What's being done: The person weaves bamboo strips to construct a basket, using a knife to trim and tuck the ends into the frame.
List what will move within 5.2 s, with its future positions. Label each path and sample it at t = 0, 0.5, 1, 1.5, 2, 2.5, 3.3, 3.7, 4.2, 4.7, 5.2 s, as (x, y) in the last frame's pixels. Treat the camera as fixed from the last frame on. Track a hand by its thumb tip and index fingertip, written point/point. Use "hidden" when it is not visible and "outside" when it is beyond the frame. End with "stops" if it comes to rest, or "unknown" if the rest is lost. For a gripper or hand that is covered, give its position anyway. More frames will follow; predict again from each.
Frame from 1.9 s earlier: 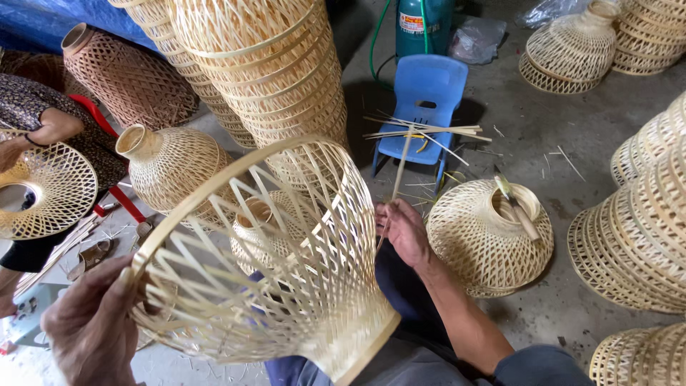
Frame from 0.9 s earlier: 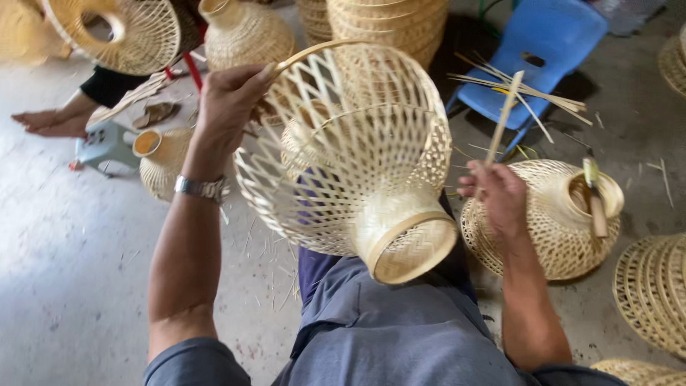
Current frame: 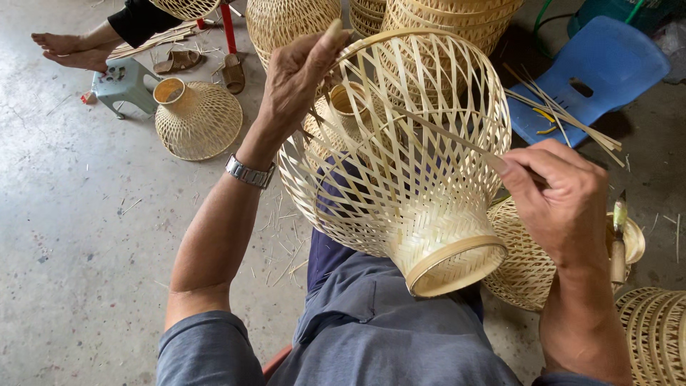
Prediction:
open-weave bamboo basket: (399, 159) (393, 164) (395, 163) (399, 159) (402, 159) (396, 160) (398, 149) (403, 149) (408, 149) stops
thin flat bamboo strip: (450, 136) (434, 113) (441, 108) (472, 92) (474, 82) (454, 110) (422, 156) (420, 170) (427, 172) (518, 239) (518, 238)
left hand: (334, 48)/(346, 45) (331, 69)/(349, 70) (344, 85)/(347, 87) (340, 77)/(344, 77) (339, 77)/(345, 71) (354, 81)/(351, 52) (373, 128)/(345, 45) (376, 134)/(352, 44) (387, 144)/(359, 47) (385, 145)/(356, 51) (381, 142)/(355, 51)
right hand: (500, 159)/(503, 161) (459, 124)/(465, 124) (476, 116)/(478, 116) (580, 101)/(571, 101) (629, 80)/(601, 84) (612, 121)/(625, 81) (440, 166)/(432, 159) (433, 174)/(432, 170) (432, 174)/(436, 180) (442, 185)/(444, 180) (440, 180)/(442, 183)

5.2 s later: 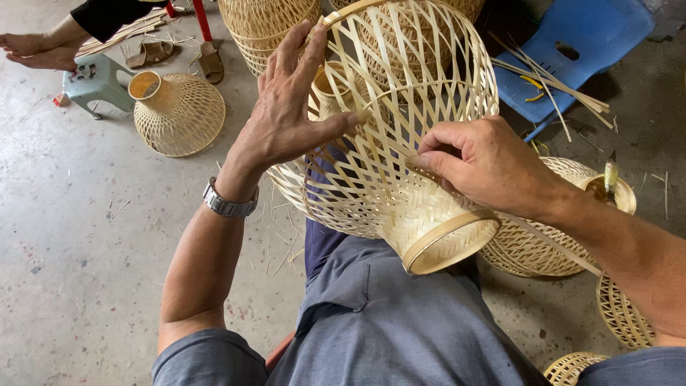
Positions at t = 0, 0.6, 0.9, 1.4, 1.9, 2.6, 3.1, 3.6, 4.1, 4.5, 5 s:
thin flat bamboo strip: (502, 214) (497, 206) (489, 206) (485, 207) (464, 204) (452, 205) (459, 196) (455, 194) (441, 181) (458, 197) (455, 194)
left hand: (357, 127)/(320, 30) (340, 123)/(322, 34) (346, 135)/(320, 37) (348, 141)/(324, 37) (345, 138)/(323, 35) (340, 138)/(323, 36) (342, 131)/(324, 36) (343, 120)/(332, 38) (354, 121)/(330, 41) (364, 124)/(330, 35) (359, 125)/(329, 39)
right hand: (419, 162)/(421, 164) (405, 154)/(407, 151) (398, 157)/(404, 152) (396, 155)/(400, 150) (394, 148)/(394, 149) (388, 149)/(392, 153) (385, 148)/(397, 154) (389, 134)/(391, 136) (402, 142)/(423, 132) (421, 171)/(430, 172) (408, 167)/(423, 169)

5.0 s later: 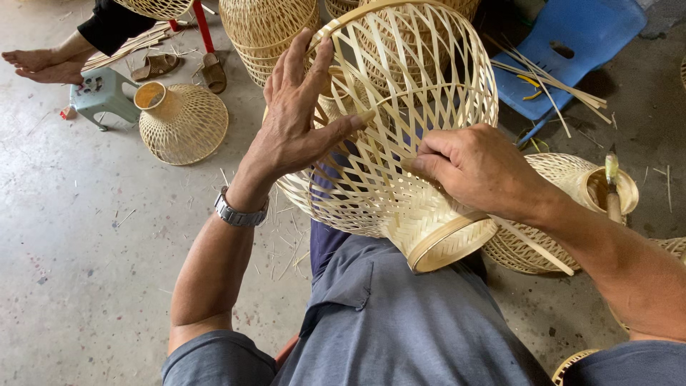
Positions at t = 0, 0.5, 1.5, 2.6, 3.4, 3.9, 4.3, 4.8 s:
thin flat bamboo strip: (456, 191) (455, 198) (450, 193) (446, 198) (448, 200) stops
left hand: (359, 128)/(328, 45) (353, 118)/(328, 45) (342, 112)/(326, 48) (341, 138)/(320, 37) stops
right hand: (408, 166)/(422, 167) (411, 171)/(422, 173) (402, 165)/(420, 160) (368, 179)/(366, 150) (402, 169)/(427, 168) (406, 178)/(423, 171) (404, 177)/(422, 170) (402, 169)/(416, 165)

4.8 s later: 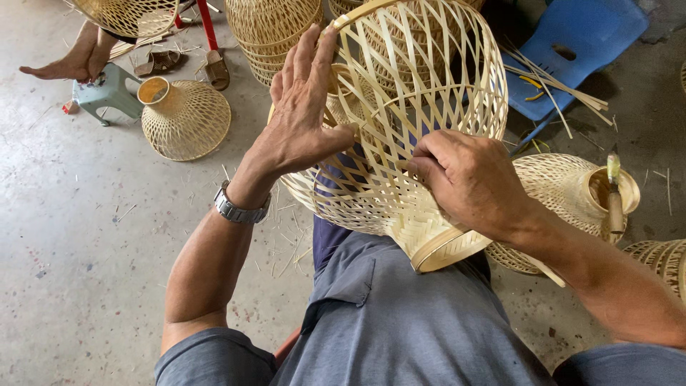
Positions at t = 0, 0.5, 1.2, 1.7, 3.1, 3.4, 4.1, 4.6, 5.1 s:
thin flat bamboo strip: (452, 199) (453, 203) (452, 204) (454, 206) (450, 204) (448, 201) (447, 210) (442, 202) (433, 189)
left hand: (346, 137)/(328, 33) (338, 137)/(322, 37) (350, 142)/(325, 38) (348, 146)/(319, 41) (340, 140)/(327, 43) (336, 141)/(325, 41) (335, 139)/(326, 40) (338, 138)/(326, 39) (332, 129)/(323, 45)
right hand: (406, 165)/(420, 161) (409, 177)/(423, 169) (412, 176)/(420, 175) (411, 176)/(420, 176) (370, 129)/(373, 124) (407, 170)/(434, 160) (406, 172)/(432, 184) (396, 165)/(427, 177) (410, 178)/(424, 179)

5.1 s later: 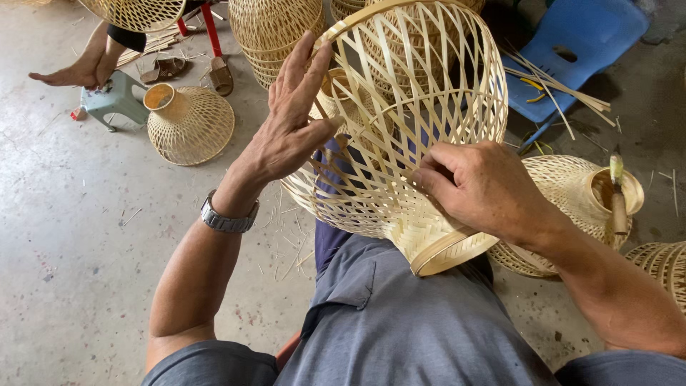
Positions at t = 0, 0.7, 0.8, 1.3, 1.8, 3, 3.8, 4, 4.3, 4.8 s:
open-weave bamboo basket: (397, 132) (395, 130) (393, 131) (393, 133) (394, 132) (367, 119) (413, 130) (420, 132) (426, 135) (421, 138)
thin flat bamboo strip: (434, 191) (429, 182) (430, 182) (430, 175) (431, 175) (415, 117) (472, 127) (477, 131) (479, 137) (470, 141)
left hand: (334, 131)/(326, 50) (321, 89)/(302, 27) (321, 85)/(296, 15) (313, 69)/(331, 74) (317, 70)/(339, 61) (255, 109)/(281, 103) (312, 166)/(345, 131) (321, 166)/(352, 125) (330, 169)/(360, 125) (341, 175)/(368, 139)
right hand: (411, 180)/(426, 181) (427, 182)/(433, 185) (428, 180)/(431, 184) (437, 182)/(442, 186) (442, 183)/(444, 187) (516, 175)/(521, 173) (515, 184)/(513, 180) (519, 185)/(519, 188) (524, 188)/(522, 191) (421, 191)/(423, 170)

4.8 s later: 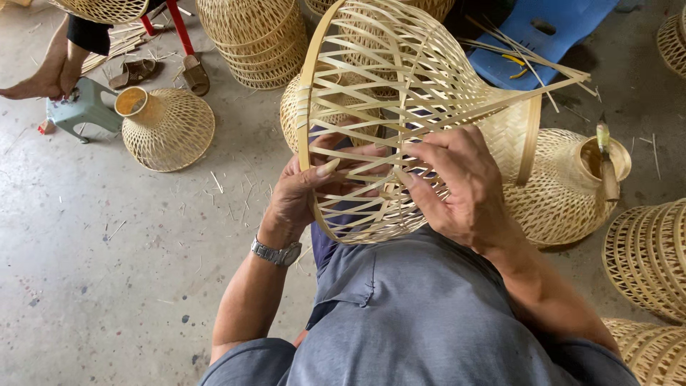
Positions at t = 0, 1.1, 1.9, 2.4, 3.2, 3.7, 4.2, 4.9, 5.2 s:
thin flat bamboo strip: (456, 119) (453, 128) (454, 128) (455, 129) (455, 130) (454, 131) (453, 126) (459, 133) (459, 135)
left hand: (330, 163)/(353, 125) (329, 180)/(359, 141) (331, 179)/(344, 126) (334, 182)/(345, 124) (337, 180)/(345, 125) (333, 183)/(347, 120) (339, 183)/(349, 123) (342, 187)/(360, 125) (344, 185)/(361, 125)
right hand: (411, 173)/(412, 152) (395, 177)/(405, 162) (399, 180)/(407, 164) (398, 184)/(405, 166) (397, 186)/(404, 169) (397, 189)/(405, 170) (405, 173)/(401, 153) (401, 175)/(405, 150) (402, 187)/(411, 154)

